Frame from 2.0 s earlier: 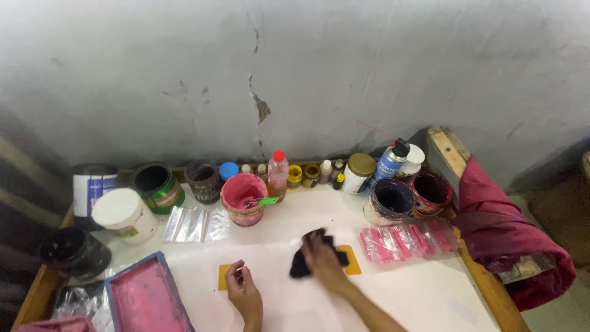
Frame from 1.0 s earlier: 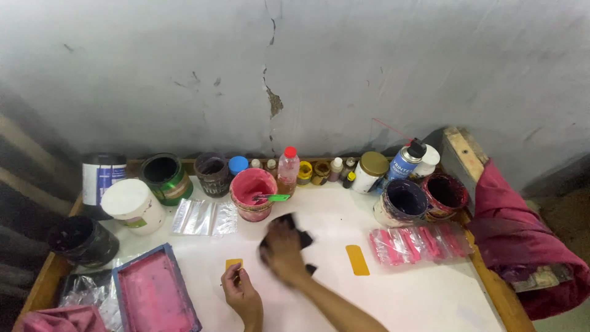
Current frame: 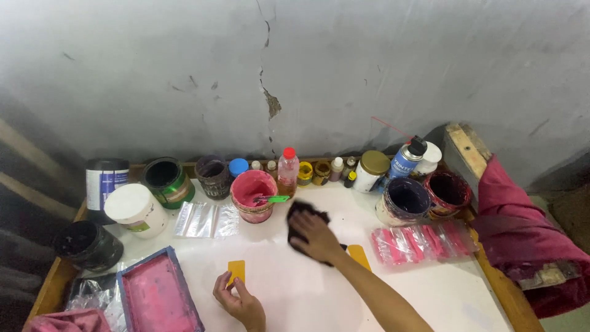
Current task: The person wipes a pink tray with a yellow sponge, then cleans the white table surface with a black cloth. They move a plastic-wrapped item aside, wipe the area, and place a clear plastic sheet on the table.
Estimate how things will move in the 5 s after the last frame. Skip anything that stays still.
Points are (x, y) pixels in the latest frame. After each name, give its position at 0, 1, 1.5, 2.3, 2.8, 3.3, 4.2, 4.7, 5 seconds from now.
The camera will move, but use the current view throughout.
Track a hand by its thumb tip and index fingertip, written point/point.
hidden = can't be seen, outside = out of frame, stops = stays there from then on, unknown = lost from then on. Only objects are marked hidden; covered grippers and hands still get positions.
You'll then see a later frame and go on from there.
black cloth: (309, 230) (244, 274) (288, 240) (327, 213) (322, 214) (309, 227) (349, 287) (357, 249) (372, 288)
left hand: (235, 282)/(229, 274) (245, 293)/(241, 285) (251, 275)/(247, 266) (251, 270)/(245, 262) stops
right hand: (288, 246)/(286, 227) (233, 305)/(234, 293) (274, 251)/(268, 236) (307, 208)/(312, 194) (305, 207)/(307, 193) (287, 228)/(298, 210) (327, 310)/(334, 277) (339, 253)/(357, 230) (345, 292)/(367, 266)

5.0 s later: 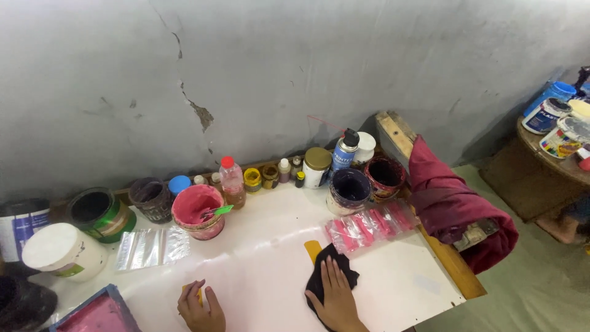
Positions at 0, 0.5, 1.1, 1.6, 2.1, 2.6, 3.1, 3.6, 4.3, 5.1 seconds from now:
black cloth: (331, 279) (310, 244) (304, 225) (283, 270) (289, 251) (386, 291) (290, 326) (353, 278) (317, 269) (297, 239)
left hand: (206, 287)/(201, 282) (205, 288)/(201, 283) (206, 288)/(201, 283) (206, 288)/(201, 283) (205, 290)/(200, 283) (208, 293)/(205, 286) (215, 301)/(211, 292) (216, 300)/(211, 292) (213, 301)/(210, 293) (207, 303)/(205, 295)
right hand: (307, 290)/(324, 260) (289, 255)/(302, 229) (281, 224)/(297, 204) (275, 276)/(267, 258) (268, 272)/(271, 248) (361, 297)/(376, 276) outside/(275, 325) (325, 277)/(341, 257) (300, 277)/(298, 253) (280, 244)/(283, 225)

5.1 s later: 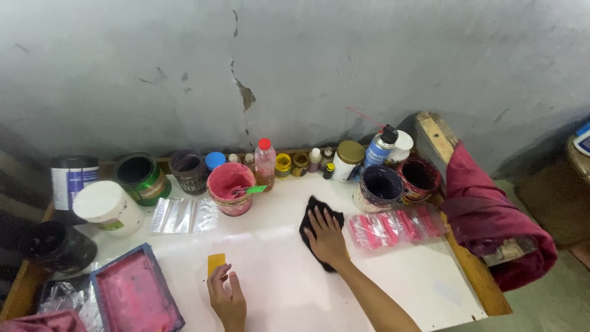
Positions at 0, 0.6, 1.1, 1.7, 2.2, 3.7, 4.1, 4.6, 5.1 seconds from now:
black cloth: (321, 228) (269, 301) (299, 279) (298, 210) (277, 267) (187, 262) (175, 254) (167, 256) (168, 253)
left hand: (231, 274)/(229, 266) (222, 276)/(221, 268) (224, 276)/(223, 269) (223, 276)/(222, 268) (217, 283)/(216, 275) (230, 309)/(230, 295) (225, 301)/(226, 291) (231, 298)/(233, 290) (224, 300)/(227, 293)
right hand: (304, 230)/(308, 212) outside/(254, 312) (306, 251)/(313, 235) (276, 220)/(288, 200) (274, 275)/(266, 259) (177, 277)/(165, 264) (169, 261)/(156, 250) (172, 268)/(150, 271) (156, 275)/(146, 261)

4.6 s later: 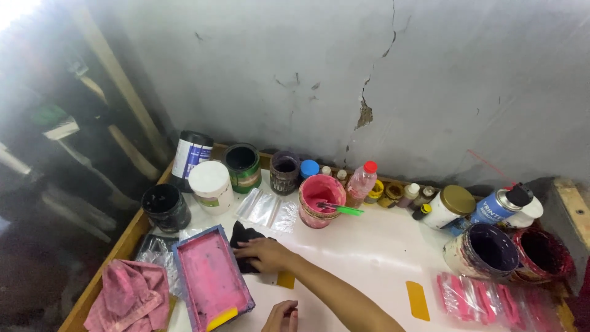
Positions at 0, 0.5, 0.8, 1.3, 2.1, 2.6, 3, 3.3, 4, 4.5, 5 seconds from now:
black cloth: (247, 246) (249, 244) (311, 263) (314, 253) (301, 248) (295, 247) (326, 252) (398, 245) (390, 286) (322, 329) outside
left hand: (295, 311)/(296, 302) (293, 312)/(297, 307) (295, 312)/(298, 304) (298, 311)/(300, 306) (298, 311)/(299, 305) (298, 309)/(299, 305) (306, 308)/(308, 301) (316, 285)/(304, 264) (314, 288)/(301, 264) (295, 283)/(289, 267) (297, 285)/(292, 268)
right hand: (248, 260)/(230, 255) (236, 261)/(228, 244) (304, 274)/(302, 252) (299, 264)/(303, 243) (288, 256)/(285, 239) (282, 253)/(279, 235) (317, 260)/(314, 242) (380, 245)/(392, 230) (370, 302)/(375, 267) outside/(307, 324) outside/(375, 323)

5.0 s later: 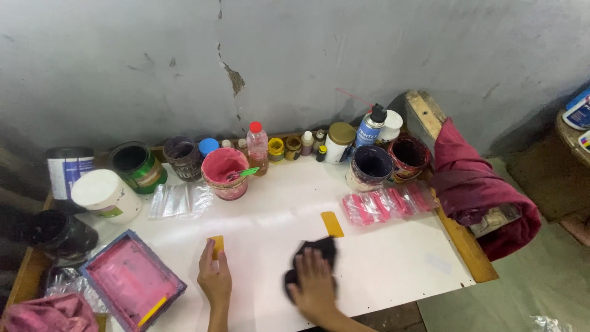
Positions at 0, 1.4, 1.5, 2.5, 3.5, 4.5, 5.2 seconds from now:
black cloth: (313, 267) (306, 197) (317, 197) (259, 268) (258, 231) (272, 222) (303, 192)
left hand: (221, 252)/(212, 240) (216, 254)/(208, 243) (217, 254)/(209, 243) (213, 255)/(206, 243) (204, 256)/(198, 246) (221, 253)/(218, 243) (221, 255)/(216, 245)
right hand: (291, 286)/(299, 256) (290, 191)/(291, 178) (302, 189)/(306, 176) (240, 286)/(234, 264) (241, 242)/(233, 229) (252, 234)/(248, 216) (284, 191)/(286, 177)

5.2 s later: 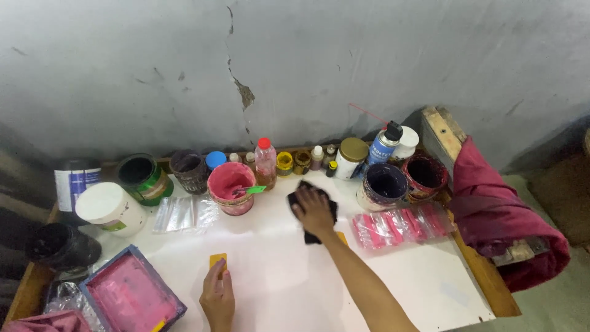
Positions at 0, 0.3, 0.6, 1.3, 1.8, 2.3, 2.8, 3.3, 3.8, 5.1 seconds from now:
black cloth: (313, 209) (333, 229) (343, 290) (325, 296) (385, 286) (372, 275) stops
clear plastic sheet: (206, 213) (206, 213) (206, 213) (206, 213) (206, 213) (206, 213) (206, 213) (202, 210) (189, 214) (190, 217)
left hand: (226, 274)/(221, 263) (228, 273)/(224, 261) (230, 273)/(226, 262) (291, 293)/(281, 272) (270, 271)/(253, 252) (245, 251)/(245, 245) (210, 256)/(213, 251) (207, 257)/(212, 251) (202, 254)/(211, 246) (178, 202)/(177, 201)
right hand: (293, 208)/(296, 192) (315, 224)/(324, 208) (324, 293)/(322, 267) (309, 310)/(304, 286) (368, 280)/(367, 262) (266, 255)/(264, 249) (221, 218)/(204, 206) (209, 217)/(204, 217) (196, 215)/(187, 213) (201, 220)/(201, 221)

